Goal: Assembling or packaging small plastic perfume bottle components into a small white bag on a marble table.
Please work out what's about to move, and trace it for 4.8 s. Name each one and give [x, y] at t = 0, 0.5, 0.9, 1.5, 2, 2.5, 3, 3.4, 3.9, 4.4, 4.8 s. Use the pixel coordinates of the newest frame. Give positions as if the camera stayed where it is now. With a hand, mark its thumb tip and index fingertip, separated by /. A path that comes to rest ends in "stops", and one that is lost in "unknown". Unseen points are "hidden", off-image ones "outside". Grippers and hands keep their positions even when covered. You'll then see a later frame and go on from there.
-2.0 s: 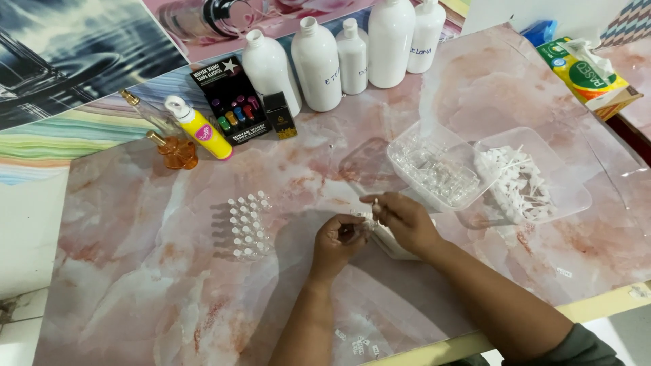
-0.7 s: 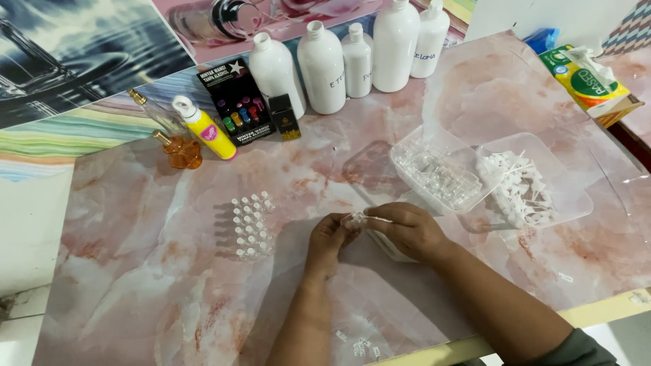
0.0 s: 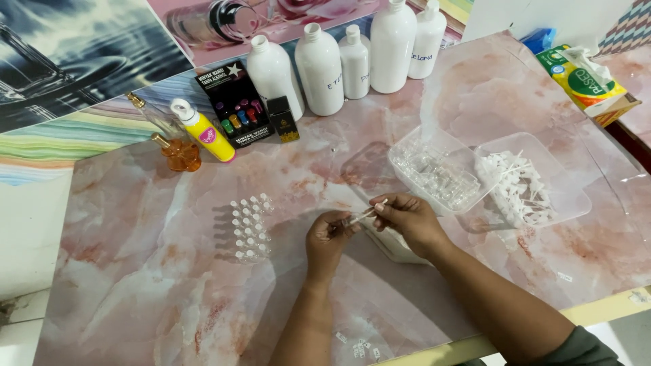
thin white plastic stick: [370, 210] [366, 212] [373, 215] [366, 217] [362, 214] [369, 214] [367, 220] [374, 214] [361, 216] [363, 215] [361, 221]
left hand: [360, 224]/[347, 212] [362, 226]/[348, 216] [371, 234]/[359, 220] [365, 227]/[353, 213] [359, 225]/[348, 215] [359, 224]/[351, 211] [364, 225]/[356, 211] [366, 227]/[358, 213] [358, 223]/[347, 209] [354, 225]/[344, 211] [362, 229]/[353, 214]
right hand: [378, 206]/[373, 202] [367, 213]/[370, 206] [374, 210]/[376, 213] [374, 207]/[375, 215] [372, 206]/[371, 212] [378, 204]/[377, 212] [373, 220]/[366, 213] [377, 210]/[374, 203] [370, 214]/[365, 208] [368, 215]/[366, 211] [368, 218]/[366, 216]

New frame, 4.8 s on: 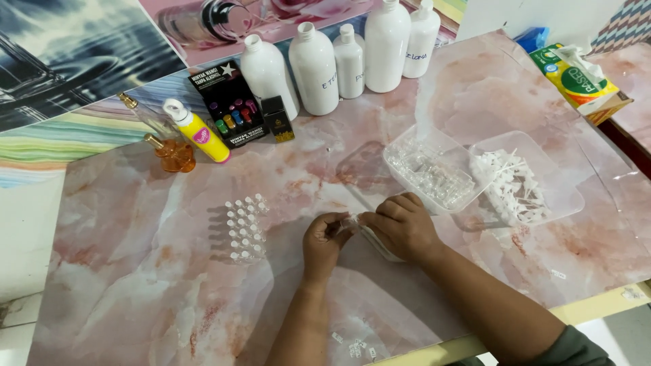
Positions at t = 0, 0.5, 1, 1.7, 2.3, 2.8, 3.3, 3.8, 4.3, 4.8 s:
small clear glass vial: [348, 223] [344, 222] [348, 220] [348, 218] [338, 218] [332, 209] [335, 208] [329, 210] hidden hidden
thin white plastic stick: [356, 221] [365, 209] [371, 205] [368, 204] [367, 204] [367, 198] [362, 193] [356, 200] stops
small off-white cloth: [386, 247] [386, 247] [386, 247] [386, 247] [386, 247] [386, 247] [386, 247] [387, 240] [378, 243] [357, 232]
left hand: [358, 228]/[349, 214] [360, 225]/[345, 216] [359, 227]/[345, 219] [359, 226]/[345, 218] [348, 218]/[336, 212] [334, 215]/[331, 205] [339, 216]/[333, 206] [334, 216]/[320, 198] [367, 234]/[356, 212] [366, 233]/[351, 209]
right hand: [363, 217]/[361, 215] [374, 195]/[375, 206] [380, 197]/[379, 200] [375, 199]/[375, 198] [377, 200]/[376, 200] [377, 195]/[375, 189] [372, 206]/[366, 198] [369, 235]/[371, 223] [368, 228]/[368, 218] [361, 235]/[361, 214]

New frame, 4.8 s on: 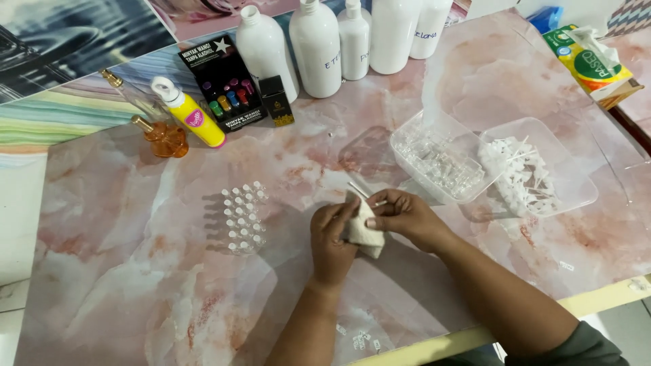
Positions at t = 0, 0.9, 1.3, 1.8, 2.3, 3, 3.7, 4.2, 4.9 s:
small off-white cloth: [365, 225] [370, 231] [372, 226] [380, 233] [376, 225] [368, 232] [367, 235] [359, 227] [372, 222]
left hand: [370, 224]/[356, 199] [369, 223]/[365, 207] [369, 215]/[368, 202] [369, 213]/[370, 202] [334, 207]/[343, 197] [350, 218]/[359, 208] [355, 218]/[356, 211] [343, 214]/[345, 208] [361, 219]/[357, 204]
right hand: [366, 226]/[365, 204] [367, 217]/[361, 224] [374, 208]/[375, 222] [365, 220]/[365, 214] [369, 205]/[367, 200] [369, 217]/[362, 199] [364, 215]/[362, 204] [364, 216]/[359, 201] [375, 207]/[374, 186]

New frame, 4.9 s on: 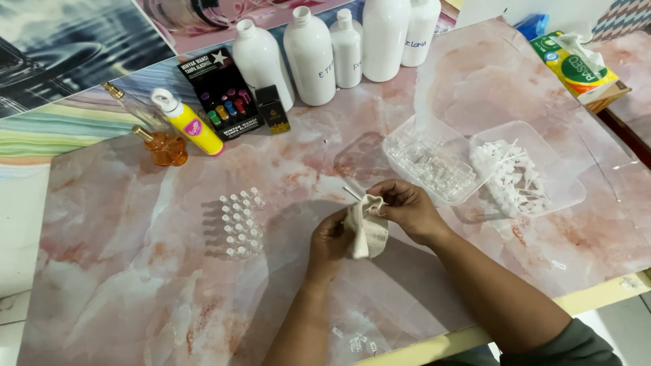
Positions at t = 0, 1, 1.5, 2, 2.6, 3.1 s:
small off-white cloth: [367, 226] [358, 240] [358, 239] [348, 234] [365, 226] [377, 234]
left hand: [357, 224]/[353, 208] [346, 218]/[355, 216] [345, 220]/[354, 220] [331, 211]/[339, 202] [368, 229]/[363, 207] [370, 225]/[348, 197]
right hand: [370, 211]/[370, 191] [355, 219]/[357, 210] [360, 214]/[361, 202] [358, 221]/[356, 204] [374, 221]/[378, 204] [369, 213]/[368, 199]

